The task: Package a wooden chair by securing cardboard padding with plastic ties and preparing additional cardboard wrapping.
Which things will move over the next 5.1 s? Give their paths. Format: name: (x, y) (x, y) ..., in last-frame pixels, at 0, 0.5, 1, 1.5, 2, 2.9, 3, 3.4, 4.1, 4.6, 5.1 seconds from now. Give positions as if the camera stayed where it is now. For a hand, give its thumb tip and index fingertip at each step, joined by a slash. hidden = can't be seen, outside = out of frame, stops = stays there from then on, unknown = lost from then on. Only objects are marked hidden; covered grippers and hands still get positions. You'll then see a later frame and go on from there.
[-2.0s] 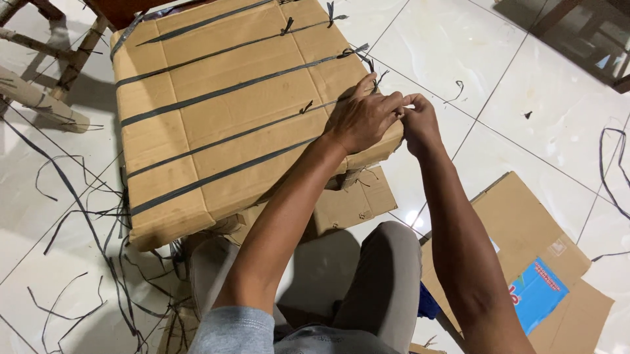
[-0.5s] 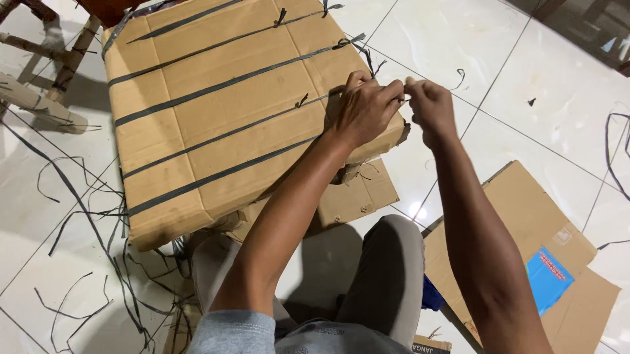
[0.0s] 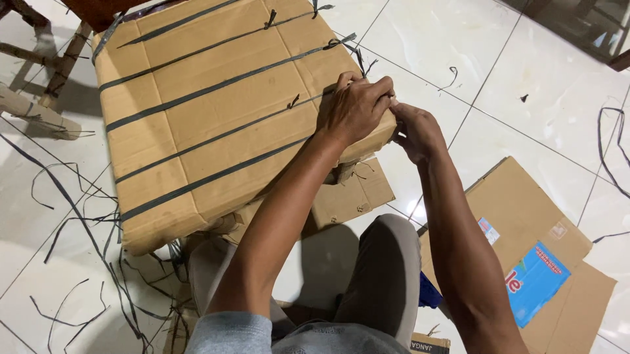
left hand: (390, 94)/(388, 99) (387, 94)/(385, 97) (387, 94)/(387, 97) (390, 92)/(389, 90) (387, 98)/(386, 86) (397, 89)/(387, 100) stops
right hand: (392, 99)/(386, 109) (393, 100)/(391, 105) (398, 102)/(396, 111) (393, 107)/(394, 108) (392, 104)/(393, 108) (393, 105)/(396, 106) (393, 106)/(397, 104) (394, 106)/(402, 111) (402, 109)/(402, 103) (404, 106)/(404, 105) (404, 99)/(402, 100)

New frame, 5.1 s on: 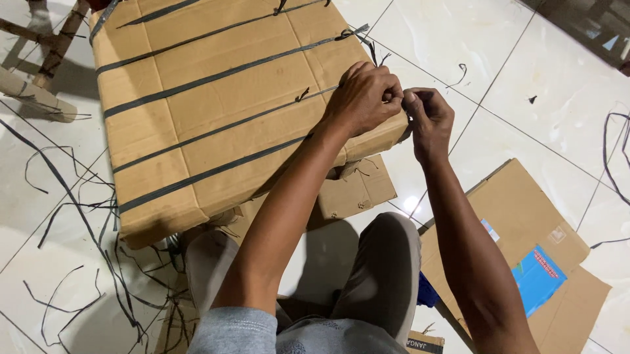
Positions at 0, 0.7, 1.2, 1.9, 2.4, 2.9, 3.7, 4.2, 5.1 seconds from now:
left hand: (399, 97)/(391, 101) (398, 98)/(388, 102) (394, 97)/(389, 102) (397, 95)/(392, 97) (391, 95)/(389, 100) (389, 93)/(388, 97) (388, 58)/(398, 42) (315, 166)/(322, 155) (235, 204)/(232, 191)
right hand: (409, 95)/(406, 96) (404, 104)/(403, 103) (407, 101)/(401, 106) (411, 94)/(403, 105) (409, 101)/(408, 111) (410, 108)/(414, 116) (389, 127)/(396, 108) (385, 133)/(383, 111) (350, 198)/(360, 179)

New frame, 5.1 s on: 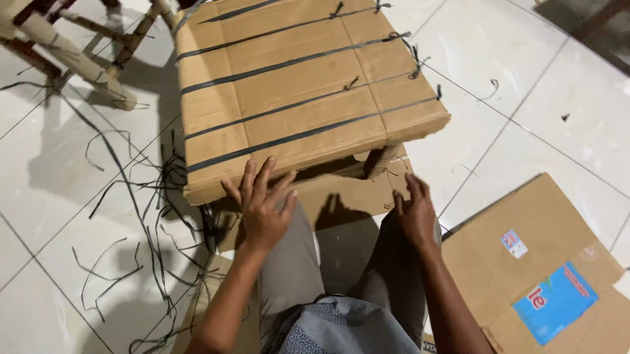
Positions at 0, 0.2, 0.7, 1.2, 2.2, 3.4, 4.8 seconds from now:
folded cardboard sheet with blue label: (534, 260) (534, 260) (534, 260) (534, 260) (548, 268) (486, 218) (518, 201)
left hand: (294, 187)/(295, 173) (298, 188)/(292, 171) (359, 221)/(361, 214) (334, 261)/(334, 257) (334, 253)/(333, 255) (379, 235)/(376, 226) (405, 307)/(397, 287)
right hand: (394, 194)/(405, 177) (389, 207)/(397, 194) (402, 219)/(405, 211) (461, 266)/(465, 261) (488, 278)/(481, 284) (439, 235)/(428, 238) (479, 276)/(477, 300)

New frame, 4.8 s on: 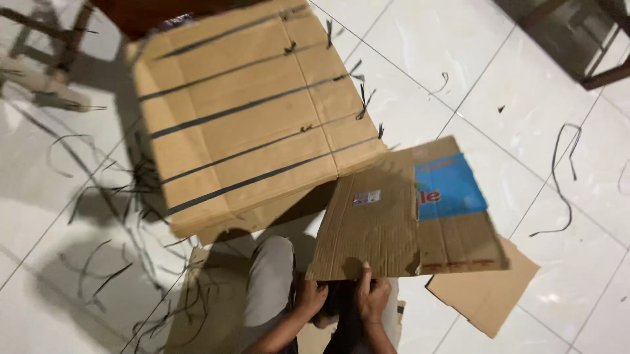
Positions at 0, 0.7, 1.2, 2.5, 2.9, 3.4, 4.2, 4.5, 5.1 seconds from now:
folded cardboard sheet with blue label: (406, 211) (364, 319) (342, 347) (61, 111) (14, 122) outside outside outside outside
left hand: (325, 284)/(321, 270) outside outside outside outside outside outside outside outside
right hand: (366, 267)/(366, 283) outside outside outside/(16, 313) outside outside outside outside outside

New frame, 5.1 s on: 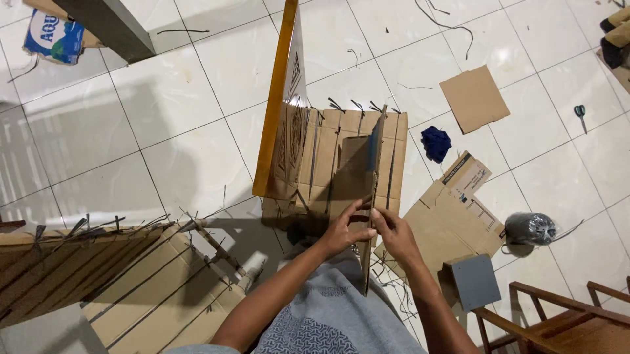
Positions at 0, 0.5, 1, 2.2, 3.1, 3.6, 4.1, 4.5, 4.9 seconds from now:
folded cardboard sheet with blue label: (370, 192) (371, 199) (366, 203) (313, 191) (273, 125) (275, 108) (281, 114) (286, 118) (290, 117)
left hand: (381, 233)/(368, 195) (375, 230)/(368, 196) (351, 228)/(341, 211) (239, 209)/(235, 198) (244, 123)/(249, 123) (257, 101)/(258, 102) (247, 174)/(257, 159) (276, 204)/(277, 195) (281, 202)/(284, 194)
right hand: (375, 213)/(374, 210) (367, 212)/(373, 203) (383, 221)/(378, 217) (357, 170)/(351, 191) (281, 114)/(278, 120) (281, 94)/(281, 111) (277, 135)/(278, 135) (278, 144)/(280, 136) (281, 149)/(284, 136)

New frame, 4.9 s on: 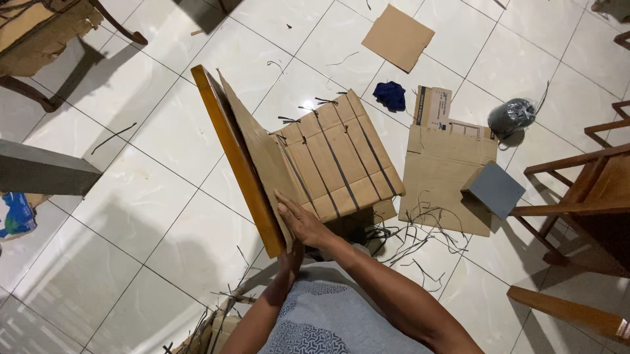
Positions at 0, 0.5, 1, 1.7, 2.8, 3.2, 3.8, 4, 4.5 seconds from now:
folded cardboard sheet with blue label: (262, 165) (263, 165) (264, 165) (260, 163) (258, 148) (258, 161) (249, 158) (245, 151) (248, 163)
left hand: (299, 239)/(297, 230) (303, 242)/(295, 232) (298, 239)/(294, 229) (299, 234)/(294, 232) (292, 208)/(280, 201) (290, 215)/(288, 202) (297, 216)/(262, 205) (294, 211)/(257, 209) (283, 216)/(254, 218)
right hand: (279, 205)/(272, 190) (277, 203)/(271, 189) (276, 207)/(272, 191) (274, 206)/(269, 187) (295, 204)/(291, 188) (332, 235)/(330, 234) (378, 263)/(373, 266) (401, 271)/(393, 275) (436, 293)/(426, 296)

